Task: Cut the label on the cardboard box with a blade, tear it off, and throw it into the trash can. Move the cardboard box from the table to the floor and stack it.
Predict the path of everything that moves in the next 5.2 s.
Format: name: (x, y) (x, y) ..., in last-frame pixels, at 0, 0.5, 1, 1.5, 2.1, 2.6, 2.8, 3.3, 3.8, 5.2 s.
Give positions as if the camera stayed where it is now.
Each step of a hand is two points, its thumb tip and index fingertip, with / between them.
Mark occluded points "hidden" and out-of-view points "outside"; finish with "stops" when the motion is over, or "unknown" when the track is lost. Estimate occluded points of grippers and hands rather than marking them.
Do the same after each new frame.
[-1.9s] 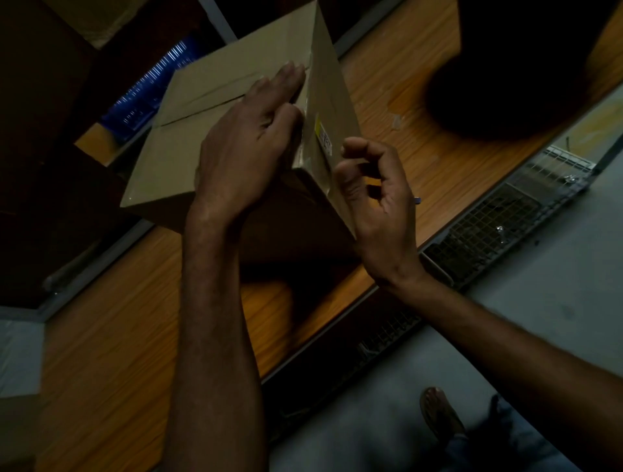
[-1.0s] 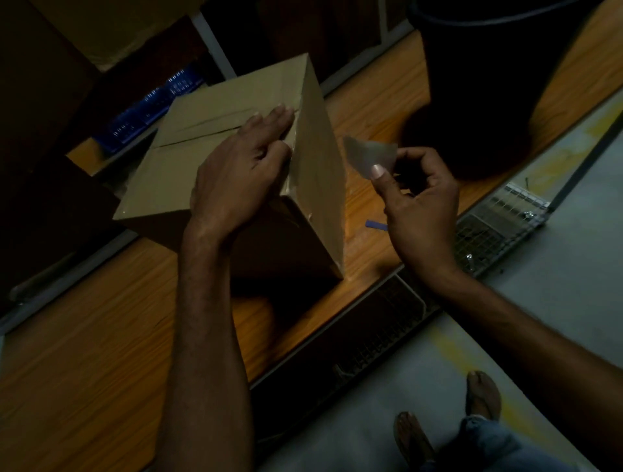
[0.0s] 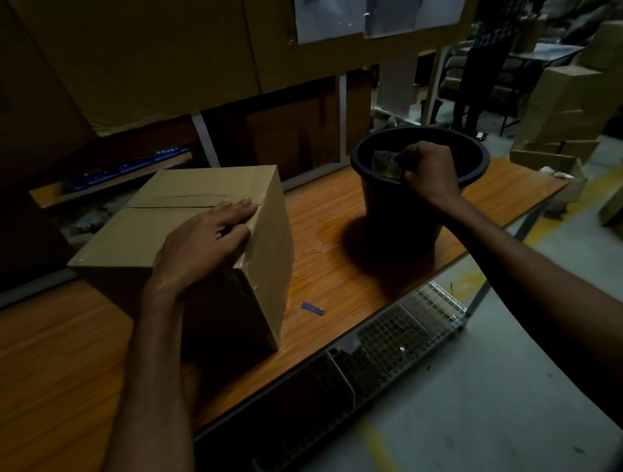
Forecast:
small brown cardboard box: (195, 255) (192, 254) (195, 250) (194, 250) (193, 250) (195, 252) (205, 252) (236, 231) (228, 231) (229, 233)
white and yellow barcode label: (386, 164) (387, 163) (391, 169) (400, 172) hidden hidden hidden hidden hidden hidden
left hand: (248, 220)/(254, 196) (247, 221)/(252, 197) (248, 220)/(252, 195) (247, 222)/(251, 194) (248, 222)/(252, 195) (246, 223)/(253, 198) (244, 222)/(250, 202) (248, 222)/(248, 206) stops
right hand: (410, 170)/(399, 156) (401, 156)/(397, 149) (417, 162)/(406, 161) (414, 167)/(410, 165) (410, 144)/(415, 136) unknown

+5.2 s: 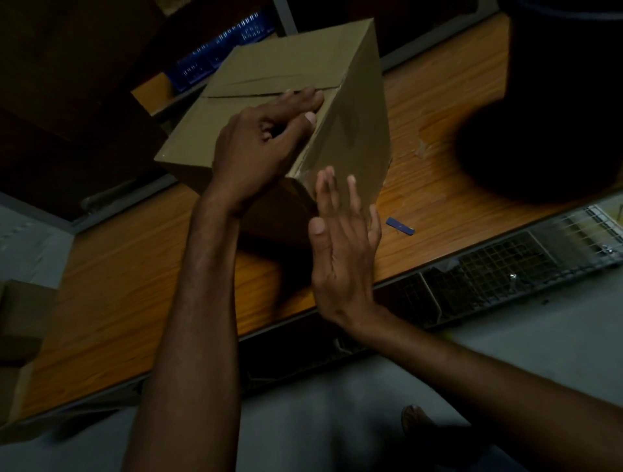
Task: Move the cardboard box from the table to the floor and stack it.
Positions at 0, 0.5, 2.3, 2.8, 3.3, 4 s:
small brown cardboard box: (290, 128) (292, 125) (292, 152) (290, 157) (166, 229) outside
left hand: (311, 112)/(316, 90) (310, 109)/(315, 87) (238, 137)/(184, 134) (202, 133)/(186, 148) (43, 245)/outside outside
right hand: (324, 205)/(333, 161) (328, 223)/(343, 187) (269, 77)/(274, 65) unknown

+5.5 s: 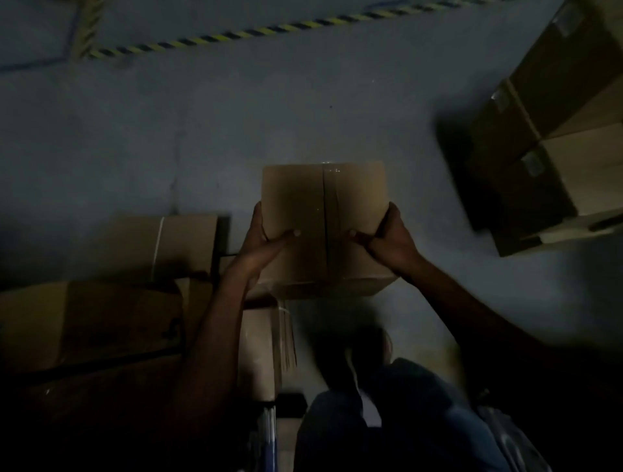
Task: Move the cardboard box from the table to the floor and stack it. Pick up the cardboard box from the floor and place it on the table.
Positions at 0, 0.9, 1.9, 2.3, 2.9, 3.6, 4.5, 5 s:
small brown cardboard box: (326, 229) (294, 180) (306, 178) stops
brown cardboard box with shiny tape: (567, 183) (567, 183) (567, 183) (567, 183) (567, 183) (567, 183) (582, 111) (574, 113)
left hand: (298, 233)/(274, 203) (277, 177)/(259, 166) (286, 172)/(272, 166) (292, 178)/(286, 171) (382, 143)/(381, 136) (616, 19)/outside outside outside
right hand: (349, 231)/(381, 202) (305, 178)/(317, 164) (315, 174)/(331, 162) (335, 179)/(342, 165) (425, 156)/(438, 145) outside outside outside

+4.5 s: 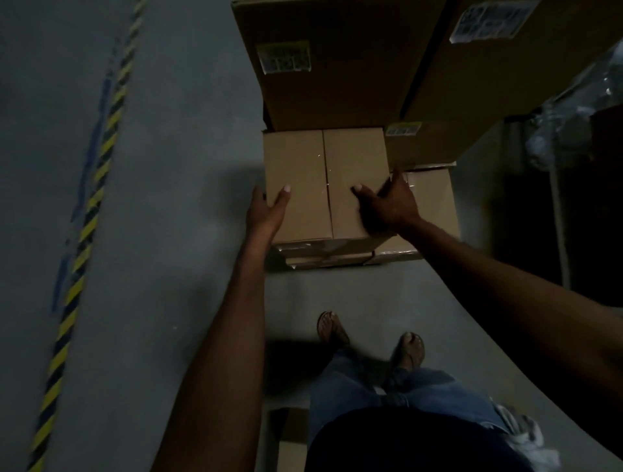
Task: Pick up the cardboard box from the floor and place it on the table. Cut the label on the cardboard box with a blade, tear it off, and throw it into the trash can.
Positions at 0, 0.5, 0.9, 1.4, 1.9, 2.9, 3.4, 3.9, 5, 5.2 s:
brown cardboard box with shiny tape: (328, 190) (329, 195) (355, 215) (483, 281) outside outside hidden hidden hidden hidden
left hand: (291, 189)/(266, 188) (298, 197)/(273, 194) (320, 213)/(293, 207) (470, 267)/(430, 250) outside outside unknown
right hand: (353, 184)/(384, 177) (359, 191)/(382, 190) (391, 212)/(413, 210) (550, 292)/(562, 295) outside unknown

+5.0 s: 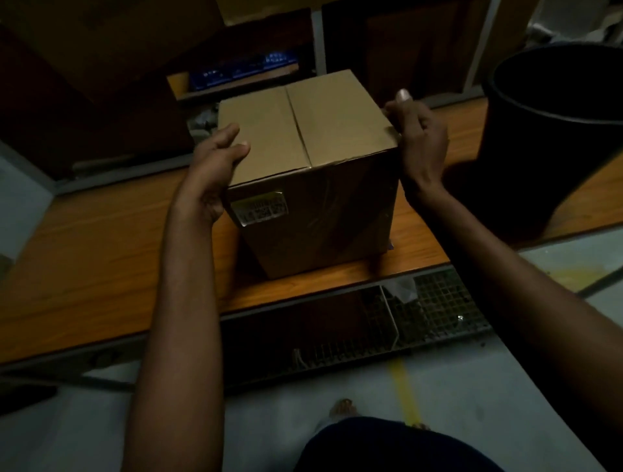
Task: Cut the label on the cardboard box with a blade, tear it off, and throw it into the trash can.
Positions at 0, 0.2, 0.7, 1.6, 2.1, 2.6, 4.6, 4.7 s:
brown cardboard box with shiny tape: (310, 170) (309, 180) (300, 186) (286, 188) (295, 179) (303, 171) hidden hidden
small blue blade: (390, 245) (390, 245) (391, 236) (401, 249) (375, 221) (375, 215) (347, 234) hidden
left hand: (246, 150)/(238, 130) (240, 161)/(221, 134) (261, 174)/(269, 154) (257, 171)/(271, 157) (300, 160)/(310, 139) (313, 155)/(318, 132) unknown
right hand: (403, 104)/(382, 119) (404, 125)/(384, 124) (391, 234)/(387, 229) (402, 251)/(403, 245) (379, 220)/(376, 217) (381, 218)/(379, 216) (349, 248)/(354, 234) unknown

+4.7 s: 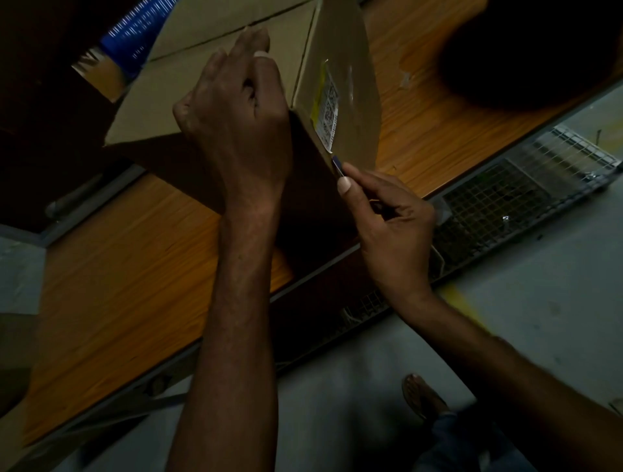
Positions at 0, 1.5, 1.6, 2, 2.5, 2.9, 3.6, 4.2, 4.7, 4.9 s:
small blue blade: hidden (333, 155) (331, 165) (331, 160) (329, 156) (331, 164) (334, 158) (333, 155) (346, 148) (391, 149)

